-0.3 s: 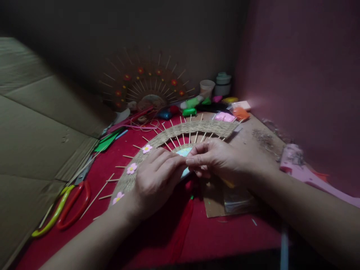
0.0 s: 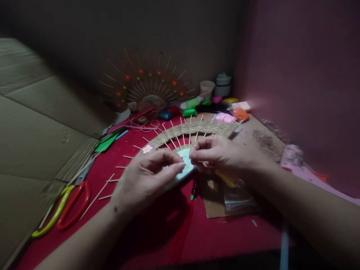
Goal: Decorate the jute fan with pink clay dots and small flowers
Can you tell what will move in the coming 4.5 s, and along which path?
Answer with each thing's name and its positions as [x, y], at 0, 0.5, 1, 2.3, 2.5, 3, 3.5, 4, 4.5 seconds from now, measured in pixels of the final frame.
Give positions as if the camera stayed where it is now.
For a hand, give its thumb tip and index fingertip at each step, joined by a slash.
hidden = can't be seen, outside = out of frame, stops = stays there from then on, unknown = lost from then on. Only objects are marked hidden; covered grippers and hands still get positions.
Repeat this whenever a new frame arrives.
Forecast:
small pinch of pink clay: [191, 155] [192, 151] [192, 150] [197, 137] [196, 137] [196, 138] [193, 145] [197, 137] [192, 148]
tiny pink clay ball: [184, 164] [184, 156] [137, 140] hidden hidden hidden [189, 159] stops
left hand: [181, 165]/[181, 167] [175, 154]/[175, 158] [143, 134]/[145, 139] [188, 155]/[187, 154] [190, 159]/[193, 158] [190, 160]/[194, 161] [186, 146]/[191, 140] [178, 133]/[178, 131] [192, 153]/[193, 147]
right hand: [189, 158]/[194, 160] [190, 152]/[189, 147] [190, 150]/[192, 147] [197, 137]/[198, 137] [197, 137]/[197, 136] [197, 140]/[196, 137] [192, 144]/[197, 144] [196, 135]/[201, 139] [190, 146]/[196, 147]

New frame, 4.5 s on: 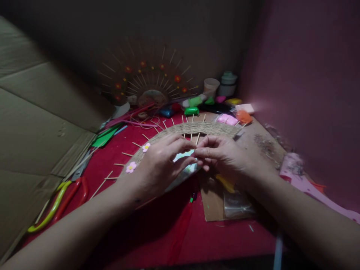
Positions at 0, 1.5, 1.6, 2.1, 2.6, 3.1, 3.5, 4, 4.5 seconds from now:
small pinch of pink clay: [195, 152] [185, 142] [184, 140] [175, 132] [182, 139] [179, 136] [180, 141] [182, 141] hidden
left hand: [195, 158]/[196, 152] [186, 141]/[187, 145] [185, 140]/[186, 144] [180, 131]/[177, 142] [182, 142]/[184, 140] [182, 137]/[187, 145] [182, 142]/[180, 143] [183, 143]/[183, 143] [185, 148]/[185, 149]
right hand: [193, 151]/[200, 152] [195, 143]/[198, 150] [196, 143]/[199, 150] [196, 144]/[199, 149] [196, 143]/[198, 149] [196, 143]/[198, 149] [197, 143]/[196, 149] [200, 138]/[202, 143] [213, 129]/[214, 135]

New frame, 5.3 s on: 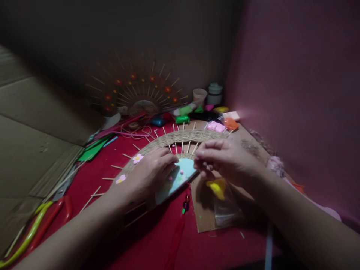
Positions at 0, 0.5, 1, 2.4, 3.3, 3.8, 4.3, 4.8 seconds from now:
plastic packet of pink clay: [216, 127] [216, 127] [216, 127] [216, 127] [209, 120] [201, 118] [189, 156] [185, 167]
left hand: [175, 166]/[177, 166] [173, 166]/[174, 172] [172, 163]/[176, 162] [183, 174]/[188, 171] [174, 165]/[177, 166] [163, 153]/[167, 147] [163, 150]/[167, 150] [179, 165]/[175, 171]
right hand: [196, 153]/[200, 160] [188, 172]/[191, 168] [191, 166]/[194, 162] [186, 159]/[193, 171] [210, 125]/[213, 119] [199, 128]/[206, 122] [192, 166]/[182, 138] [189, 176]/[176, 147]

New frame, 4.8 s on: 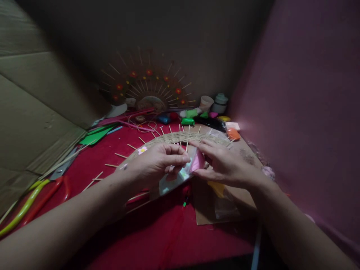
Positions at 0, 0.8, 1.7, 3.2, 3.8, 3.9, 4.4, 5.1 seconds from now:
plastic packet of pink clay: [196, 162] [201, 161] [197, 171] [201, 169] [198, 171] [199, 171] [205, 165] [200, 173]
left hand: [191, 160]/[186, 164] [193, 151]/[187, 158] [195, 170]/[191, 176] [196, 168]/[191, 176] [197, 170]/[195, 176] [195, 170]/[193, 174] [183, 161]/[186, 154] [194, 169]/[205, 142]
right hand: [196, 172]/[187, 144] [205, 170]/[201, 156] [203, 179]/[190, 161] [211, 171]/[211, 184] [199, 185]/[199, 152] [201, 182]/[196, 155] [204, 173]/[201, 149] [198, 181]/[193, 155]

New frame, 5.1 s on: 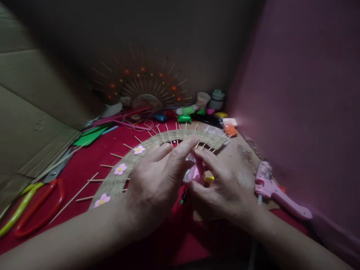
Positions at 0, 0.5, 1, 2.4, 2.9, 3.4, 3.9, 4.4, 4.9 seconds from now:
plastic packet of pink clay: [195, 170] [194, 173] [192, 171] [197, 166] [201, 168] [223, 161] [226, 160] [228, 158] [230, 157]
left hand: [188, 166]/[198, 139] [190, 164]/[199, 136] [191, 156]/[200, 137] [189, 166]/[194, 165] [189, 164]/[185, 171] [170, 158]/[169, 162] [147, 153]/[149, 155] [168, 141]/[171, 143] [176, 141]/[172, 143]
right hand: [193, 179]/[187, 153] [188, 181]/[184, 158] [189, 180]/[185, 157] [197, 163]/[191, 161] [204, 160]/[200, 166] [223, 154]/[218, 154] [199, 166]/[194, 171] [197, 165]/[186, 162] [194, 166]/[184, 158]

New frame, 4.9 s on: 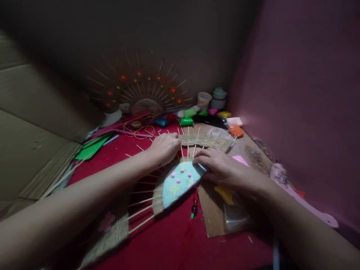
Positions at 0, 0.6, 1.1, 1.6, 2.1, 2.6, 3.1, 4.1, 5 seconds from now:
left hand: [180, 146]/[176, 149] [178, 147]/[176, 151] [178, 146]/[177, 148] [161, 142]/[161, 143] [160, 145]/[160, 145] [157, 146]/[160, 151] [155, 142]/[159, 145] [156, 146]/[157, 150] [155, 148]/[159, 149]
right hand: [202, 173]/[191, 165] [201, 173]/[193, 167] [200, 174]/[193, 167] [200, 173]/[194, 169] [201, 174]/[193, 168] [200, 174]/[193, 168] [201, 174]/[193, 169] [203, 168]/[194, 162] [161, 152]/[162, 153]

